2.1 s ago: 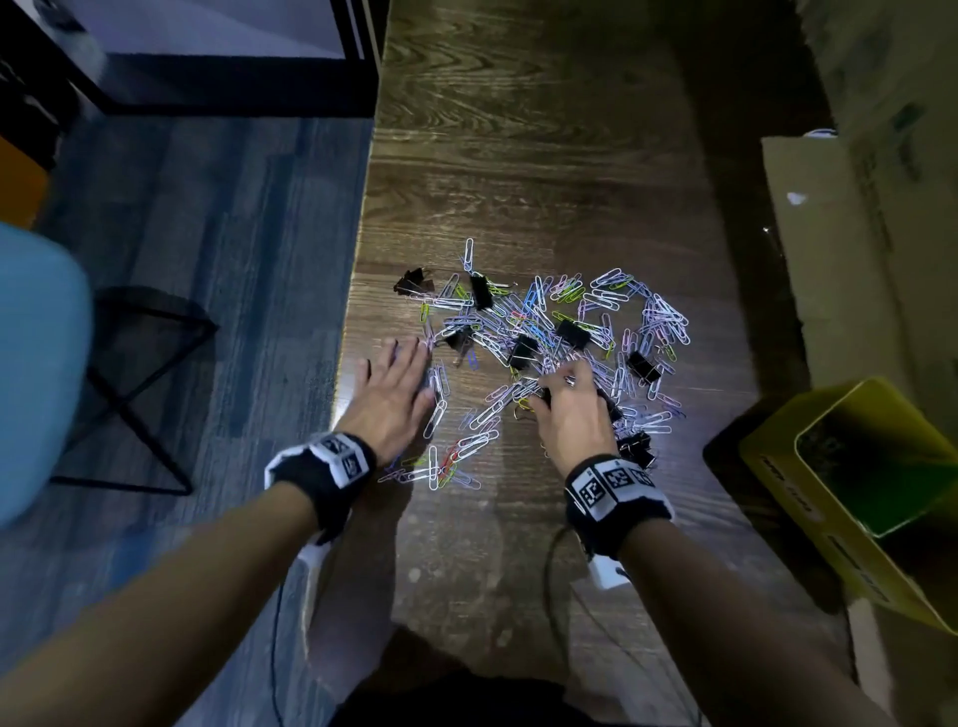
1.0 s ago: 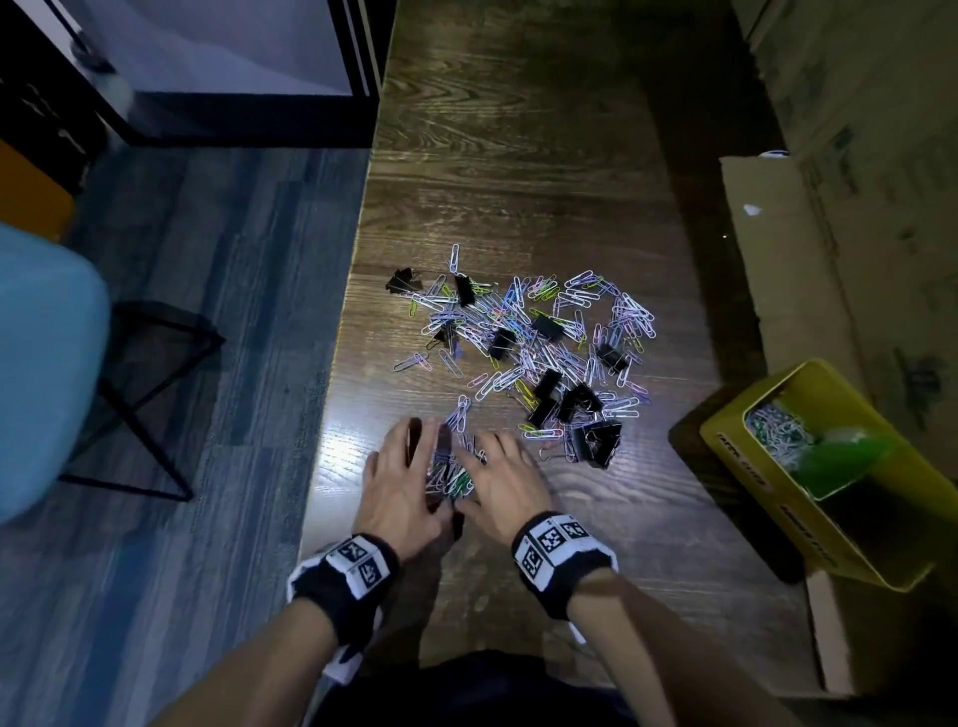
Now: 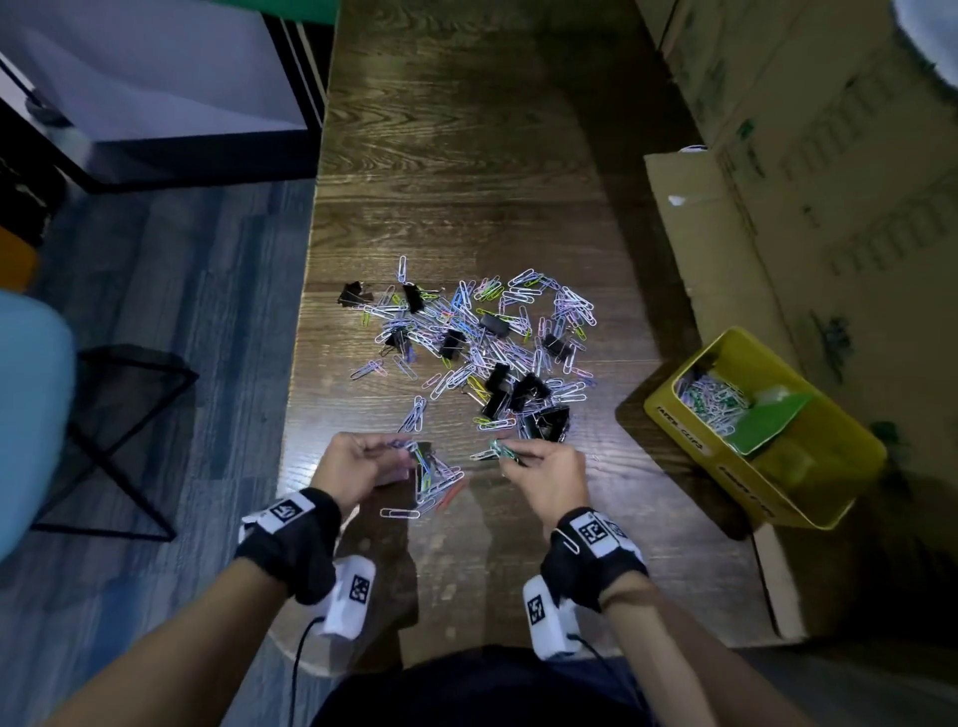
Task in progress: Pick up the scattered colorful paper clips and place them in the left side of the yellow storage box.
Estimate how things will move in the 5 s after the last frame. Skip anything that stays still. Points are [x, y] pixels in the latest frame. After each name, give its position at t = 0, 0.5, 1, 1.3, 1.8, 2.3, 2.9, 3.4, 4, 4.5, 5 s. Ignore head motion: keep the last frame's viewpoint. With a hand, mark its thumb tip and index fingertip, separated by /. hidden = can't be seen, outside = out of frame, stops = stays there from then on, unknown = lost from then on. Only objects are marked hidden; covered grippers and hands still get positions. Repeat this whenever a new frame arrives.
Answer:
yellow storage box: [765, 429] [765, 429] [765, 429] [748, 427] [695, 424] [696, 433] stops
bunch of colorful paper clips: [454, 451] [679, 382] [747, 383] [714, 398] hidden hidden hidden hidden hidden hidden hidden
bunch of colorful paper clips: hidden hidden hidden hidden hidden hidden [440, 468] [432, 499] [445, 496] [452, 482] [632, 383]
left hand: [406, 461]/[411, 446] [632, 371]/[643, 360] [725, 385]/[741, 370] [668, 433]/[685, 436] [415, 407]/[424, 373] [437, 417]/[463, 367] [427, 466]/[435, 428] [407, 557]/[412, 483] [434, 502]/[439, 494] [434, 482]/[437, 468] [595, 388]/[605, 373]
right hand: [498, 466]/[498, 447] [713, 395]/[722, 377] [763, 373]/[766, 370] [704, 410]/[701, 385] [610, 432]/[601, 415] [498, 439]/[464, 401] [491, 451]/[463, 398] [459, 500]/[445, 436] [462, 498]/[454, 479] [475, 485]/[478, 457] [653, 390]/[665, 368]

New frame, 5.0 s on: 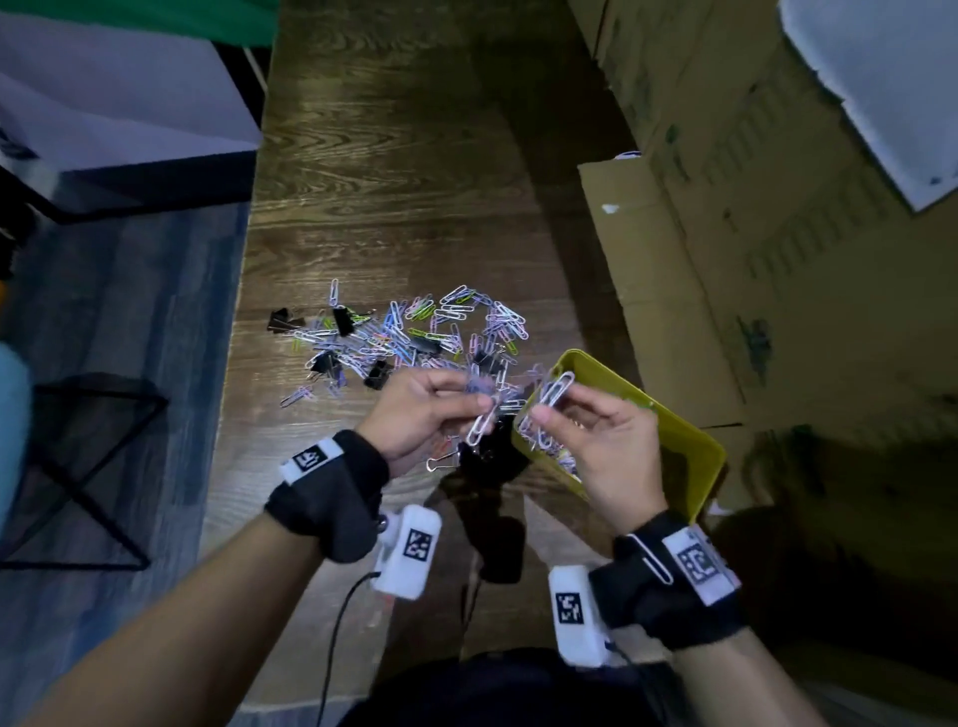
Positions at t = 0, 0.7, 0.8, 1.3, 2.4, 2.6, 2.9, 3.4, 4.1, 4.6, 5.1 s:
bunch of colorful paper clips: [515, 408] [561, 406] [560, 403] hidden hidden hidden hidden hidden hidden hidden hidden
small bunch of paper clips: hidden hidden hidden [407, 470] [369, 529] [374, 525] [375, 527] [377, 535] [393, 484] [590, 387] [571, 406]
left hand: [487, 412]/[493, 398] [506, 397]/[520, 393] [438, 394]/[452, 389] [387, 485]/[400, 451] [360, 552]/[360, 502] [375, 563]/[381, 537] [359, 553]/[371, 528] [342, 563]/[354, 555] [352, 504]/[358, 492] [576, 403]/[580, 391] [470, 407]/[480, 400]
right hand: [529, 415]/[538, 393] [561, 407]/[565, 380] [554, 400]/[551, 377] [456, 520]/[429, 470] [382, 548]/[382, 511] [389, 533]/[391, 525] [402, 539]/[393, 526] [422, 544]/[395, 524] [437, 494]/[436, 497] [593, 396]/[593, 413] [561, 417]/[578, 400]

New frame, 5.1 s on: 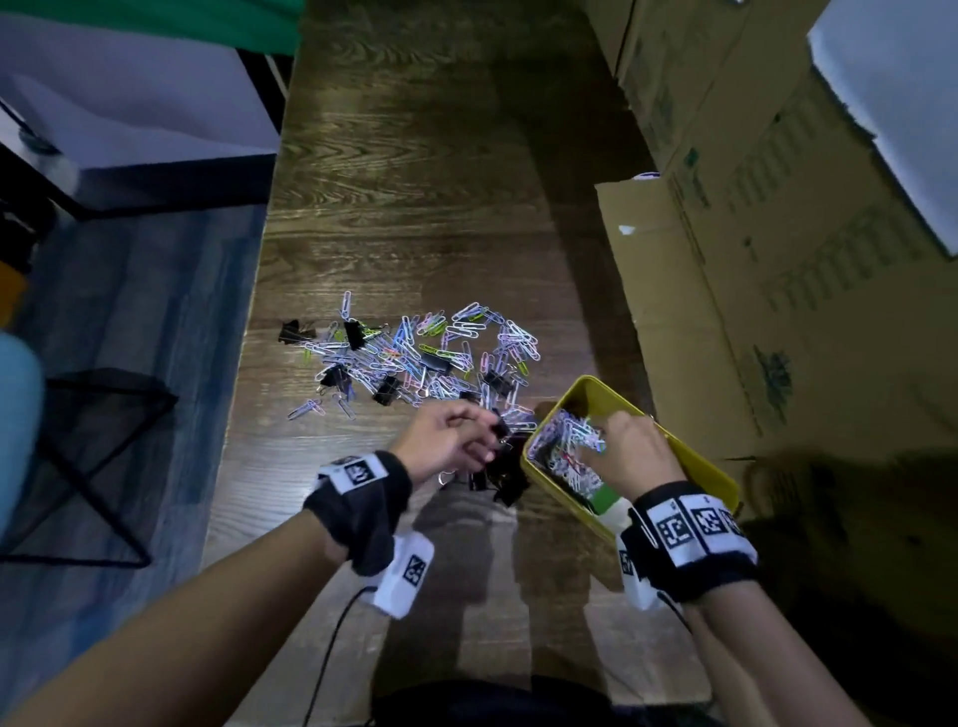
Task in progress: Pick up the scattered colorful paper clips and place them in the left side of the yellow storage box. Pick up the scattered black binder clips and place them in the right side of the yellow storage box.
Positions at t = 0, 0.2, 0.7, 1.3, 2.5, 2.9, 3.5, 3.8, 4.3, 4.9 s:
bunch of colorful paper clips: hidden hidden hidden hidden [352, 360] [355, 375] [359, 421] [351, 434] [366, 485] [359, 503]
black binder clip: [290, 331] [290, 331] [290, 331] hidden [301, 321] [342, 284] stops
black binder clip: [355, 334] [355, 334] [355, 334] [363, 311] [407, 298] stops
black binder clip: [334, 376] [334, 376] [339, 379] [420, 259] stops
black binder clip: [386, 390] [386, 390] [384, 398] [435, 360] [472, 366] stops
black binder clip: [436, 361] [436, 361] [436, 361] [454, 348] [499, 345] stops
left hand: [486, 433]/[496, 426] [363, 407]/[371, 401] [341, 380]/[343, 366] [366, 307]/[371, 289] [301, 332]/[305, 321] [320, 274]/[320, 253] [342, 405]/[363, 389] [338, 374]/[332, 337] [345, 468]/[354, 437] [359, 539]/[349, 481]
right hand: [578, 447]/[595, 429] [526, 402]/[538, 413] [388, 401]/[383, 377] [450, 345]/[456, 336] [371, 401]/[379, 344] [363, 427]/[373, 371] [358, 465]/[375, 401] [359, 469]/[387, 401] [366, 519]/[388, 460] [378, 518]/[377, 466]

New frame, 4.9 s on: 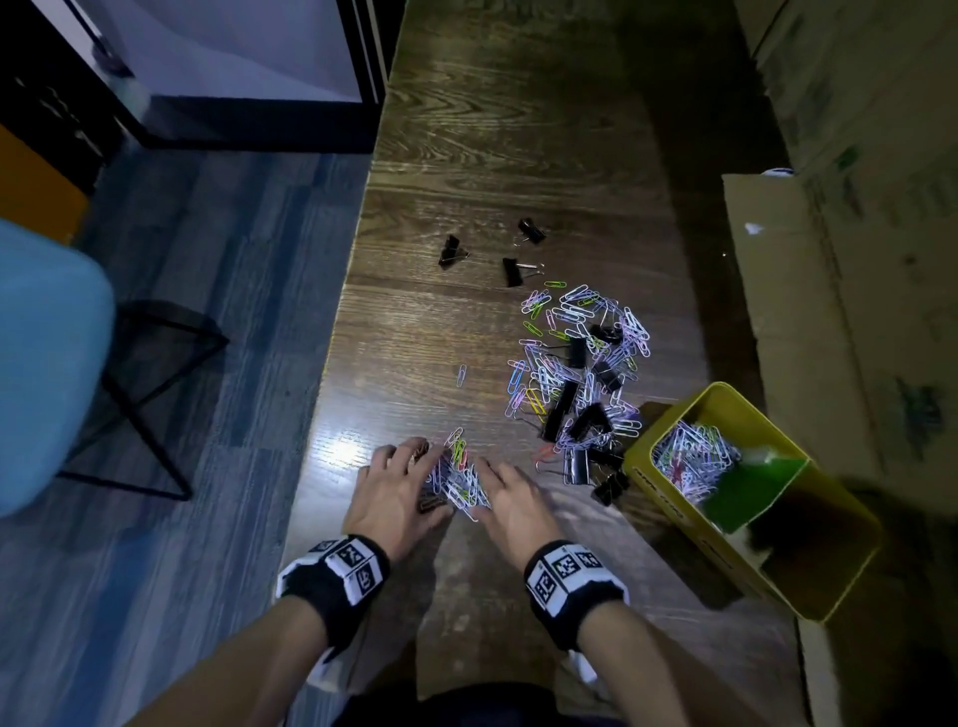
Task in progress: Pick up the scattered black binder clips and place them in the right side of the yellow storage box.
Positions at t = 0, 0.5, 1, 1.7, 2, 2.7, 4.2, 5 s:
bunch of colorful paper clips: [454, 478] [466, 485] [532, 443] [757, 426] [697, 433] hidden hidden hidden
bunch of colorful paper clips: hidden hidden [503, 490] [503, 490] [503, 490] [475, 499] [497, 493] [807, 453]
left hand: [450, 515]/[443, 454] [441, 479]/[445, 476] [483, 423]/[483, 414] [719, 456]/[726, 433] [550, 407]/[561, 410] [458, 532]/[434, 471] [442, 486]/[446, 477] [743, 476]/[735, 477]
right hand: [473, 497]/[475, 443] [483, 493]/[500, 475] [563, 472]/[575, 434] [747, 427]/[761, 416] [692, 432]/[697, 407] [520, 528]/[520, 471] [517, 490]/[525, 468] [779, 449]/[797, 424]

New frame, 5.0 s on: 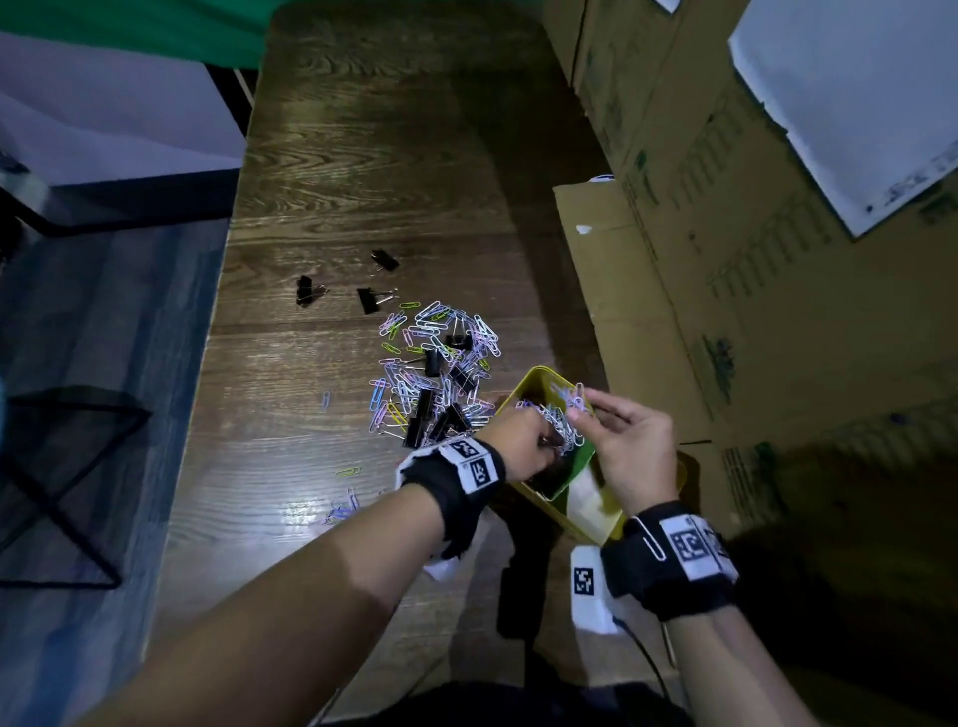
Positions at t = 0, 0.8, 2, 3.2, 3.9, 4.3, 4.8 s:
small bunch of paper clips: [344, 507] [344, 507] [327, 509] [325, 512] [297, 512] [317, 511] [299, 517]
left hand: [553, 445]/[553, 448] [327, 401]/[329, 369] [336, 546]/[336, 548] [327, 513]/[330, 518] [307, 455]/[304, 491] [344, 483]/[349, 469] [310, 482]/[306, 493]
right hand: [567, 415]/[577, 391] [467, 424]/[455, 403] [365, 525]/[355, 520] [371, 512]/[373, 513] [354, 483]/[367, 495] [341, 528]/[358, 515] [357, 519]/[357, 515]

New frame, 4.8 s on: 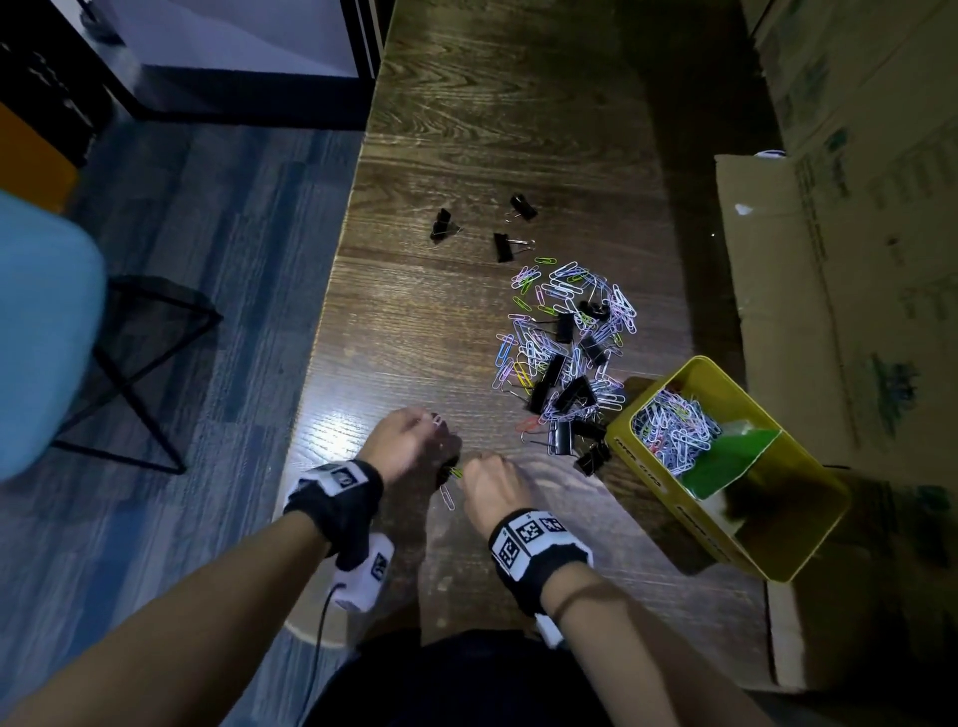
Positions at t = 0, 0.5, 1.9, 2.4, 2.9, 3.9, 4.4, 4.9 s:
yellow storage box: [728, 468] [728, 468] [728, 468] [734, 460] [775, 423] [790, 395] stops
small bunch of paper clips: [451, 465] [440, 481] [754, 405] hidden hidden hidden hidden hidden
black binder clip: [552, 369] [552, 369] [552, 369] [546, 376] [540, 383] [545, 385] [490, 310] [493, 306]
black binder clip: [539, 397] [539, 397] hidden hidden [527, 412] hidden hidden [471, 330]
left hand: [440, 428]/[437, 438] [418, 430]/[413, 460] [708, 415]/[702, 424] [583, 357]/[586, 327] [538, 436]/[542, 399] [543, 400]/[536, 383] [478, 320]/[474, 314] [577, 413]/[579, 395]
right hand: [480, 473]/[475, 468] [481, 477]/[465, 466] [720, 415]/[710, 401] [634, 455]/[630, 416] [724, 433]/[684, 389] [601, 428]/[605, 431] [649, 430]/[658, 408] [606, 388]/[593, 375]

